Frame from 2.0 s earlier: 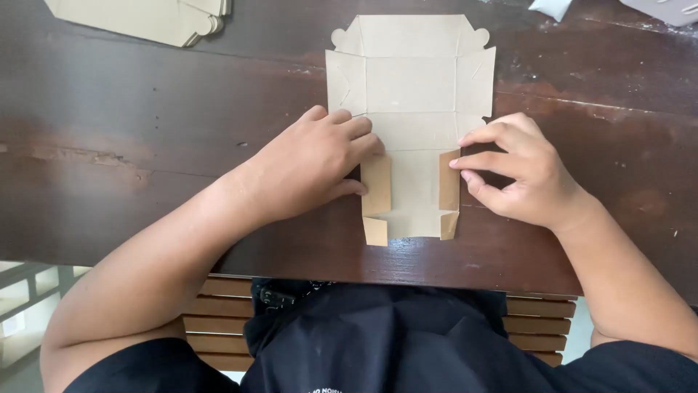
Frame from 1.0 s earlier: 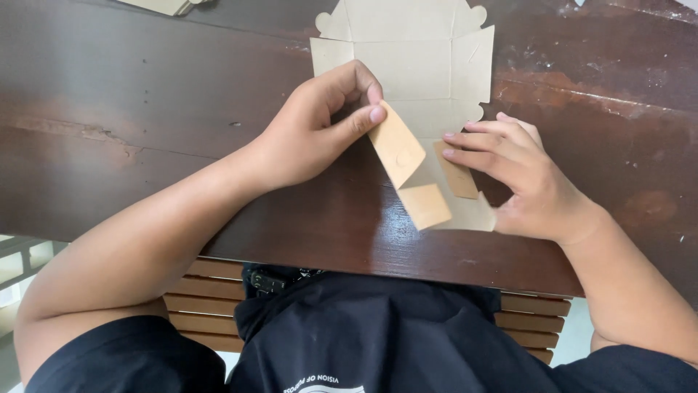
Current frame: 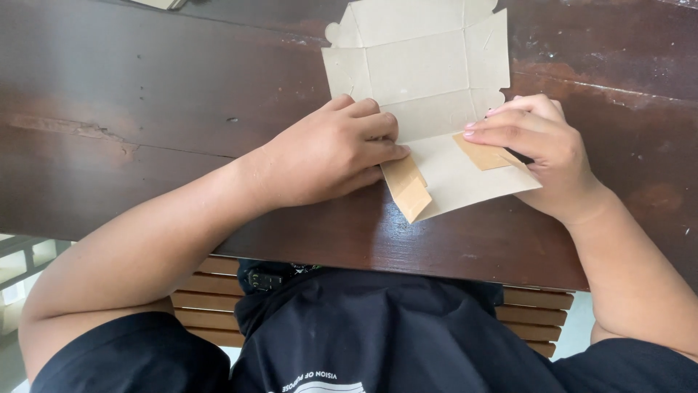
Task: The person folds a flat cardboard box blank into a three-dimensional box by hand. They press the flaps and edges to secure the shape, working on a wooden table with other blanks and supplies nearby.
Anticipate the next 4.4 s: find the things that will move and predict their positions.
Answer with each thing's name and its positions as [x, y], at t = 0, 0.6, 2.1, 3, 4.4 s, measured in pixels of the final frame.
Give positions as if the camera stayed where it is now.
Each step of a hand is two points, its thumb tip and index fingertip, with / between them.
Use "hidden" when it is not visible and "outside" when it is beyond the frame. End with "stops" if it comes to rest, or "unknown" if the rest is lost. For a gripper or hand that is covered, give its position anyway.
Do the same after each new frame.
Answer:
flat brown cardboard box blank: [425, 105] [417, 103] [387, 98] [359, 102] [314, 131]
left hand: [391, 163]/[401, 154] [367, 137]/[359, 160] [406, 204]/[402, 207] [402, 206]/[447, 166] [402, 199]/[418, 94]
right hand: [475, 155]/[472, 141] [481, 157]/[484, 160] [480, 154]/[466, 165] [472, 133]/[480, 121] [422, 184]/[410, 143]

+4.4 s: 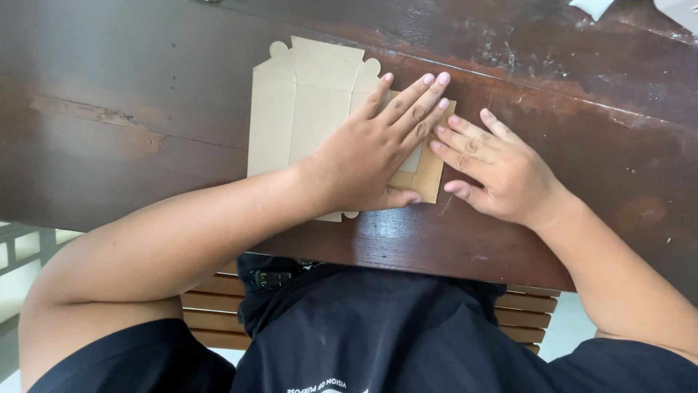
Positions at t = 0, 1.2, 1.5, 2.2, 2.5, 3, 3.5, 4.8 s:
flat brown cardboard box blank: [344, 131] [344, 135] [343, 136] [344, 135] [346, 136] [354, 140] stops
left hand: [425, 200]/[450, 101] [409, 198]/[436, 96] [408, 205]/[442, 102] [408, 208]/[447, 112] [410, 211]/[448, 111] [416, 221]/[468, 127] [416, 218]/[463, 122] [421, 218]/[469, 122]
right hand: [446, 187]/[436, 147] [394, 188]/[447, 111] [407, 199]/[438, 133] [411, 183]/[442, 120] [395, 224]/[429, 159] [400, 213]/[441, 154] [387, 241]/[438, 180] [385, 258]/[429, 194]

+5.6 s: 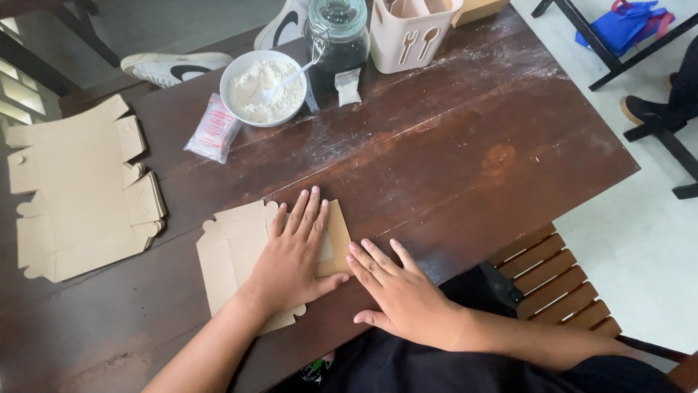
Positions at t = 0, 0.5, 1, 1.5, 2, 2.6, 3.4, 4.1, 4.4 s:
right hand: [352, 319]/[348, 257] [339, 279]/[334, 220] [356, 308]/[348, 254] [340, 270]/[329, 216] [355, 312]/[344, 253] [342, 273]/[332, 220] [342, 264]/[329, 216] [363, 303]/[346, 257] [343, 264]/[328, 222]

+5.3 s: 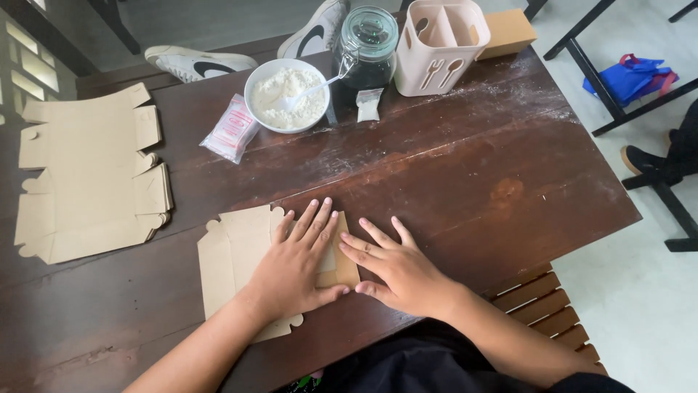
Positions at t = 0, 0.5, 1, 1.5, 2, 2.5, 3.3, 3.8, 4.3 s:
left hand: [352, 289]/[340, 215] [351, 295]/[337, 217] [351, 295]/[337, 215] [354, 290]/[340, 214] [354, 288]/[338, 214] [354, 290]/[338, 215] [351, 295]/[334, 216] [354, 295]/[338, 215] [354, 284]/[335, 201]
right hand: [354, 289]/[340, 246] [351, 311]/[338, 254] [349, 292]/[336, 244] [348, 318]/[345, 255] [348, 286]/[341, 240] [351, 311]/[348, 257] [346, 276]/[338, 225] [363, 325]/[349, 272] [371, 265]/[336, 232]

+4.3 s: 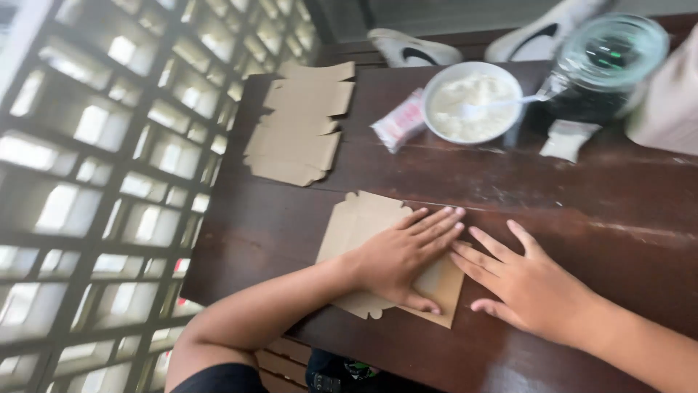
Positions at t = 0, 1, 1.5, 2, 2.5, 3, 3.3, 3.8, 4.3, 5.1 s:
flat brown cardboard box blank: [384, 255] [391, 259] [404, 241] [391, 237] [395, 234] [394, 234] [402, 234] [399, 234] [403, 234] [392, 233]
left hand: [439, 314]/[464, 226] [450, 320]/[475, 231] [456, 318]/[473, 229] [445, 299]/[471, 227] [443, 295]/[470, 228] stops
right hand: [472, 308]/[451, 255] [496, 297]/[466, 270] [488, 324]/[465, 298] [486, 282]/[462, 259] [476, 338]/[454, 295] [485, 289]/[465, 250] [488, 321]/[473, 283] [491, 290]/[470, 271] [500, 319]/[471, 288] [484, 288]/[462, 266]

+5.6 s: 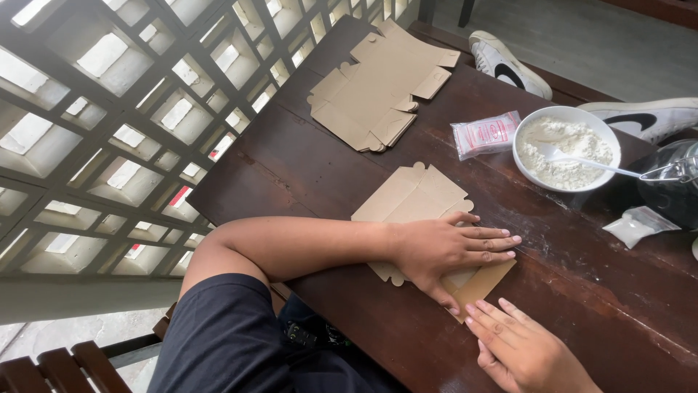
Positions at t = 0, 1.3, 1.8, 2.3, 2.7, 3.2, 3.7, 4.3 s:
left hand: [458, 315]/[514, 256] [458, 315]/[512, 258] [459, 312]/[513, 255] [459, 314]/[516, 257] [463, 320]/[509, 249] [471, 321]/[511, 249] stops
right hand: [480, 347]/[471, 321] [497, 311]/[489, 290] [463, 338]/[463, 313] [504, 295]/[497, 278] [466, 334]/[476, 307] [501, 287]/[502, 275] [447, 347]/[476, 305] [477, 299]/[503, 267]

